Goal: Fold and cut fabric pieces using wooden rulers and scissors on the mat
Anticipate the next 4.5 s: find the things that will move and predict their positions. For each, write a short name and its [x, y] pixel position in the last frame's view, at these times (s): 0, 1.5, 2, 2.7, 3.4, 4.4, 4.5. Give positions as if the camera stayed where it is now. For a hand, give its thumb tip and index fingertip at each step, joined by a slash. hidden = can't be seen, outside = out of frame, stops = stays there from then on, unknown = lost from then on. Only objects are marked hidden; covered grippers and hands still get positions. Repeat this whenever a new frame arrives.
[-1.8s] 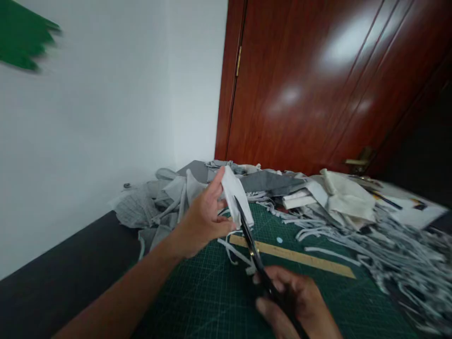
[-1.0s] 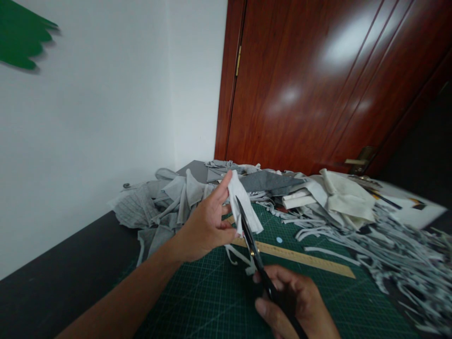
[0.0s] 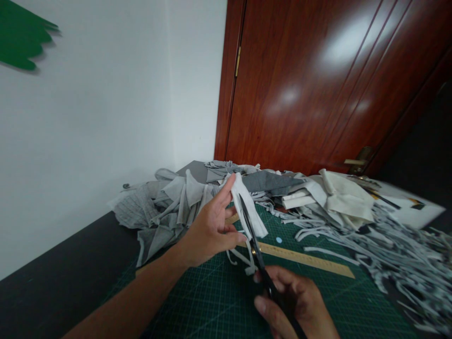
small folded white fabric piece: [248, 208] [246, 210] [246, 211] [247, 213] [251, 216] [254, 218] [255, 218]
left hand: [252, 238]/[238, 174] [253, 220]/[231, 176] [253, 221]/[230, 176] [253, 219]/[227, 173] [255, 231]/[237, 178] [261, 233]/[217, 182] [262, 234]/[220, 183]

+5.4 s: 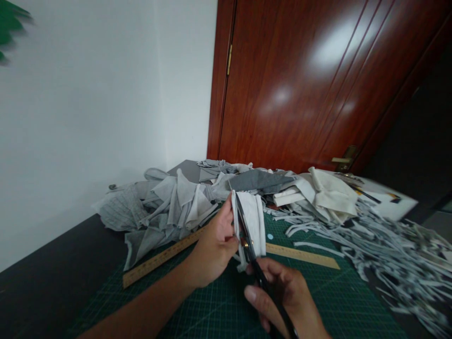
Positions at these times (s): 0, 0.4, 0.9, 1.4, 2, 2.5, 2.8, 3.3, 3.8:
black scissors: [249, 250] [250, 249] [250, 247] [288, 224] [304, 230] [301, 228] [296, 228] [311, 240] [311, 240]
small folded white fabric piece: [251, 222] [253, 225] [260, 231] [258, 266] [256, 247] [233, 199] [228, 182] [277, 237] [279, 218]
white fabric strips: [230, 255] [230, 255] [230, 255] [230, 255] [230, 255] [230, 255] [230, 255] [230, 255] [247, 254]
left hand: [252, 243]/[245, 187] [254, 249]/[256, 197] [254, 251]/[254, 197] [259, 297]/[276, 248] [247, 256]/[255, 252] [236, 197]/[225, 196] [228, 173]/[227, 180] [252, 224]/[250, 213] [229, 258]/[231, 255]
right hand: [239, 297]/[241, 284] [245, 289]/[242, 280] [239, 286]/[241, 282] [274, 247]/[279, 237] [307, 243]/[307, 236] [302, 241]/[300, 233] [311, 244]/[299, 235] [300, 242]/[279, 224] [278, 228]/[277, 223]

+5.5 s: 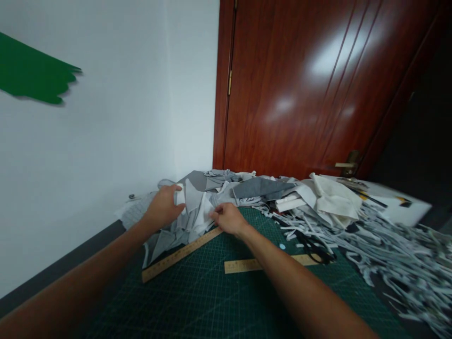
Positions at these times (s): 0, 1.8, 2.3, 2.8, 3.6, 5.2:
small folded white fabric piece: [180, 195] [173, 201] stops
light gray fabric square: [206, 213] [309, 290] [293, 275] [276, 281] [277, 291] [248, 294]
left hand: [187, 204]/[185, 192] outside/[324, 303] unknown
right hand: [206, 210]/[208, 206] [247, 304]/[246, 259] [246, 316]/[252, 267] [241, 309]/[236, 296] [255, 331]/[238, 281] outside

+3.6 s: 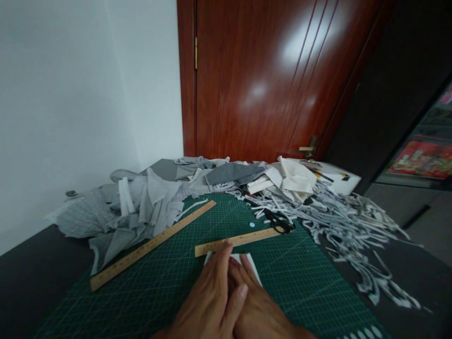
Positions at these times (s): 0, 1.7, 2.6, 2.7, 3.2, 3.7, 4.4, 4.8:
light gray fabric square: [237, 273] [209, 282] [206, 286] [206, 286] [206, 286] [206, 286] [227, 304] [234, 304]
long wooden ruler: [161, 238] [161, 238] [174, 231] [174, 231] [172, 266] [198, 287] [199, 285] [206, 288]
left hand: [236, 292]/[233, 250] outside/[205, 267] [164, 237]/[172, 233] [165, 237]/[177, 228] [185, 238]/[188, 232] [196, 289]/[199, 291] [195, 315]/[214, 303] [195, 332]/[226, 299]
right hand: [224, 309]/[207, 268] outside/[218, 335] outside/[184, 265] outside/[186, 262] outside/[188, 254] outside/[204, 246] outside/[211, 272] outside/[237, 266]

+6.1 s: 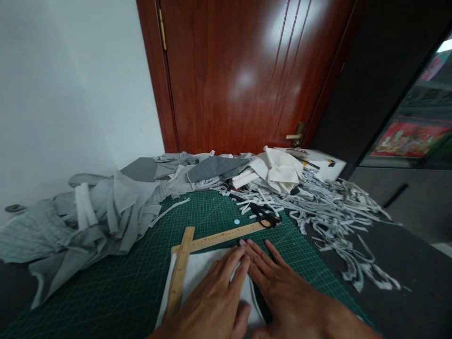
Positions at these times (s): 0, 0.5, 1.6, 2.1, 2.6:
short wooden ruler: [222, 237] [222, 237] [215, 237] [220, 225] [250, 182]
left hand: [234, 307]/[248, 261] [249, 306]/[261, 264] [256, 326]/[257, 265] [255, 323]/[261, 263] [257, 324]/[259, 262]
right hand: outside/[237, 255] [263, 338]/[249, 250] [254, 235]/[255, 237] [260, 217]/[254, 218] [274, 200]/[275, 209]

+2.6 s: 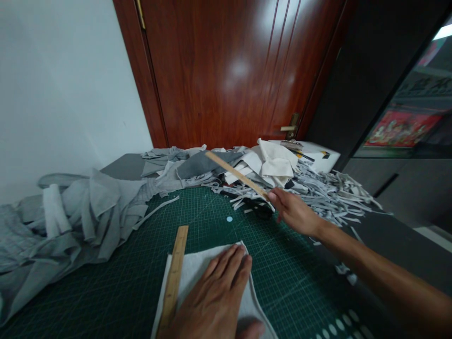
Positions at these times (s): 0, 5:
short wooden ruler: [242, 178] [226, 326]
left hand: [250, 328]/[251, 261] [218, 278]/[226, 270]

